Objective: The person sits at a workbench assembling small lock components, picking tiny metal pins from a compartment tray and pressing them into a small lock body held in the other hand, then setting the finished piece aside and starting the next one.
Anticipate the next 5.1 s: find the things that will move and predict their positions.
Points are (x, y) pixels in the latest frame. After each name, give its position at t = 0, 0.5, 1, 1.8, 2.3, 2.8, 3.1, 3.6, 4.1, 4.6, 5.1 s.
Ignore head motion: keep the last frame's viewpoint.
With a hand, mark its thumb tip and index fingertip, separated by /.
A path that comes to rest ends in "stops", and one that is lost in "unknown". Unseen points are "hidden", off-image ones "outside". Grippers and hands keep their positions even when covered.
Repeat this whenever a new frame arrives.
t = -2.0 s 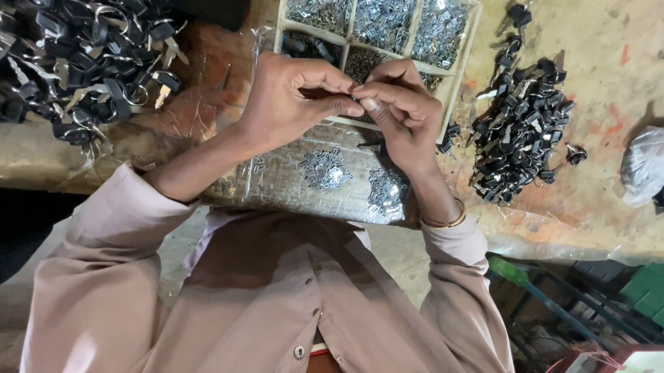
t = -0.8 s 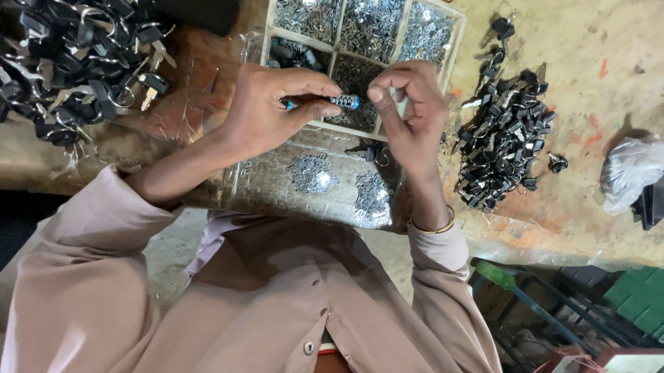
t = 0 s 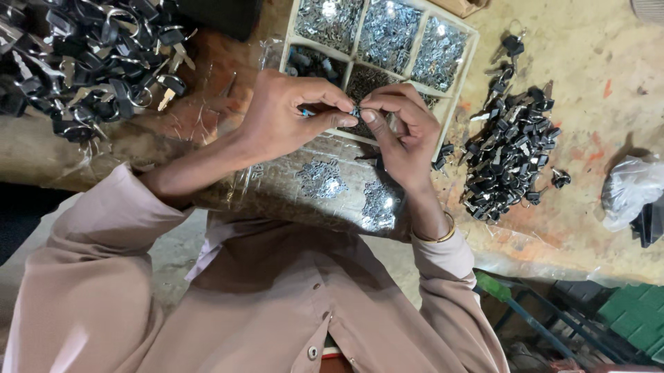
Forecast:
small lock cylinder with blue end: (355, 111) (360, 111) (359, 112) (368, 106) (360, 110) (360, 108) (328, 151) (285, 234) (298, 234) (307, 232) (313, 238)
left hand: (350, 120)/(347, 106) (351, 121)/(350, 109) (350, 120)/(351, 108) (353, 114)/(353, 102) (354, 117)/(353, 104) (350, 111)/(343, 101) (315, 156)/(307, 148) (276, 243)/(273, 227) (290, 244)/(289, 231) (298, 241)/(296, 228) (302, 248)/(303, 238)
right hand: (364, 114)/(367, 103) (372, 110)/(375, 102) (373, 114)/(376, 105) (383, 106)/(388, 100) (367, 113)/(368, 100) (380, 168)/(387, 161) (336, 199)/(349, 197) (317, 247)/(340, 223) (334, 245)/(338, 243) (319, 243)/(326, 239) (320, 250)/(322, 241)

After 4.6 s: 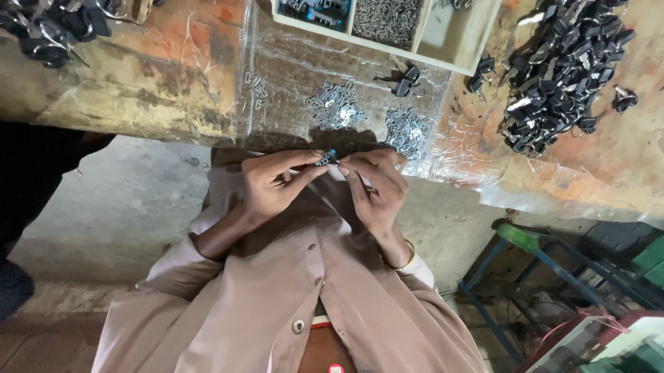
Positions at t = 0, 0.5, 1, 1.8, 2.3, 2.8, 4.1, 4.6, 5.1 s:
small lock cylinder with blue end: (327, 157) (333, 162) (323, 158) (327, 155) (322, 157) (326, 155) (324, 154) (325, 155) (314, 152)
left hand: (318, 169)/(314, 153) (322, 175)/(323, 162) (312, 170)/(311, 154) (316, 166)/(316, 149) (312, 169)/(311, 153) (317, 167)/(315, 151) (314, 168)/(313, 151) (315, 168)/(314, 152) (305, 165)/(302, 149)
right hand: (341, 168)/(349, 161) (342, 178)/(344, 166) (360, 177)/(387, 151) (334, 167)/(347, 152) (343, 175)/(347, 170) (340, 167)/(348, 161) (348, 175)/(352, 170) (333, 166)/(349, 154) (340, 174)/(346, 164)

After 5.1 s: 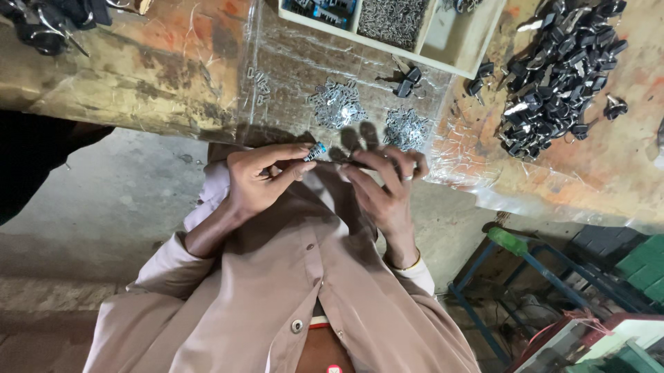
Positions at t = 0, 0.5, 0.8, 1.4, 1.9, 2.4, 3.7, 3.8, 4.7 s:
small lock cylinder with blue end: (315, 152) (315, 150) (315, 150) (294, 147) (257, 138) (291, 143) (319, 143) (327, 152) hidden
black-headed keys on a ring: (406, 82) (406, 82) (406, 82) (406, 82) (406, 82) (406, 82) (363, 144) (361, 157) hidden
left hand: (306, 165)/(304, 149) (306, 166)/(304, 148) (307, 164)/(305, 145) (283, 161)/(279, 145) (251, 153)/(241, 138) (285, 158)/(278, 142) (312, 147)/(315, 136) (320, 158)/(320, 143) (320, 157)/(313, 144)
right hand: (340, 173)/(346, 164) (328, 166)/(333, 159) (325, 164)/(328, 157) (301, 161)/(295, 144) (291, 163)/(286, 152) (295, 156)/(307, 150) (355, 149)/(359, 132) (340, 158)/(344, 140) outside

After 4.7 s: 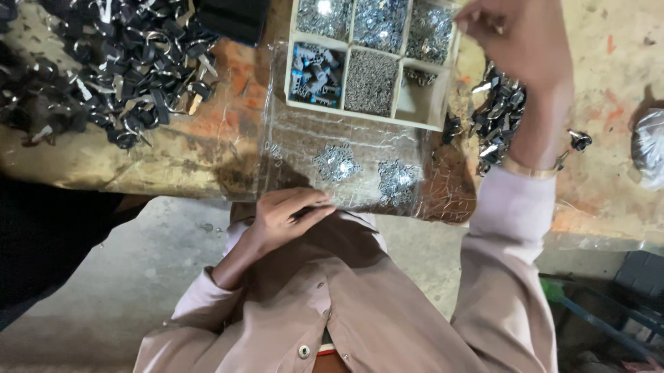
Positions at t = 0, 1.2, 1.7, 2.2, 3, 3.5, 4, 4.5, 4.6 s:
small lock cylinder with blue end: hidden hidden (376, 82) (371, 65) stops
left hand: (331, 208)/(324, 198) (343, 74)/(326, 67) (367, 91)/(372, 75) (364, 77)/(367, 57) stops
right hand: (462, 24)/(461, 16) (397, 142)/(408, 136) (399, 100)/(405, 93) (389, 80)/(390, 69) (392, 65)/(395, 57) (383, 67)/(382, 58) (382, 68)/(379, 59) (380, 71)/(384, 59) (380, 69)/(385, 60)

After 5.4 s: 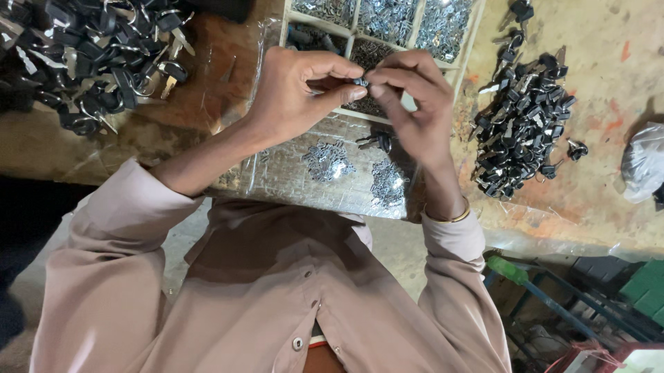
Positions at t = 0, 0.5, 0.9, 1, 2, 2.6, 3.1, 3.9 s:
right hand: (379, 83)/(379, 76) (387, 69)/(398, 67) (375, 80)/(375, 74) (374, 80)/(374, 74) (375, 79)/(378, 72) (371, 83)/(377, 74) (382, 75)/(379, 71) (375, 84)/(374, 71)

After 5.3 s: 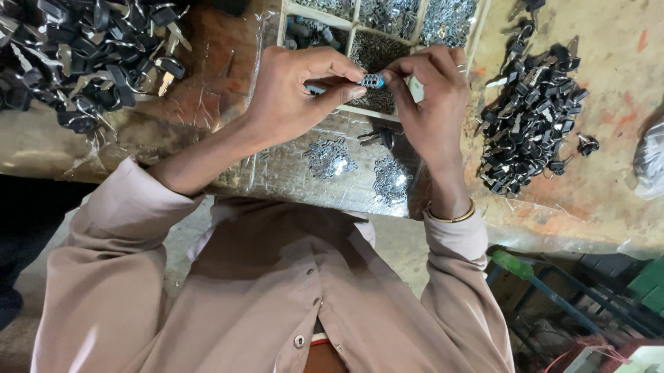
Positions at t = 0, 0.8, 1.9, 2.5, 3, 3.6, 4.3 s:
small lock cylinder with blue end: (372, 81) (371, 81) (304, 224) (307, 208) (309, 208) (241, 204) (268, 206)
left hand: (359, 89)/(358, 74) (358, 90)/(359, 76) (296, 228)/(295, 213) (301, 218)/(298, 205) (301, 218)/(299, 208) (238, 215)/(231, 204) (263, 218)/(259, 206)
right hand: (390, 71)/(397, 69) (431, 71)/(426, 38) (353, 224)/(364, 210) (325, 218)/(326, 213) (317, 216)/(329, 204) (266, 199)/(263, 175) (304, 219)/(308, 206)

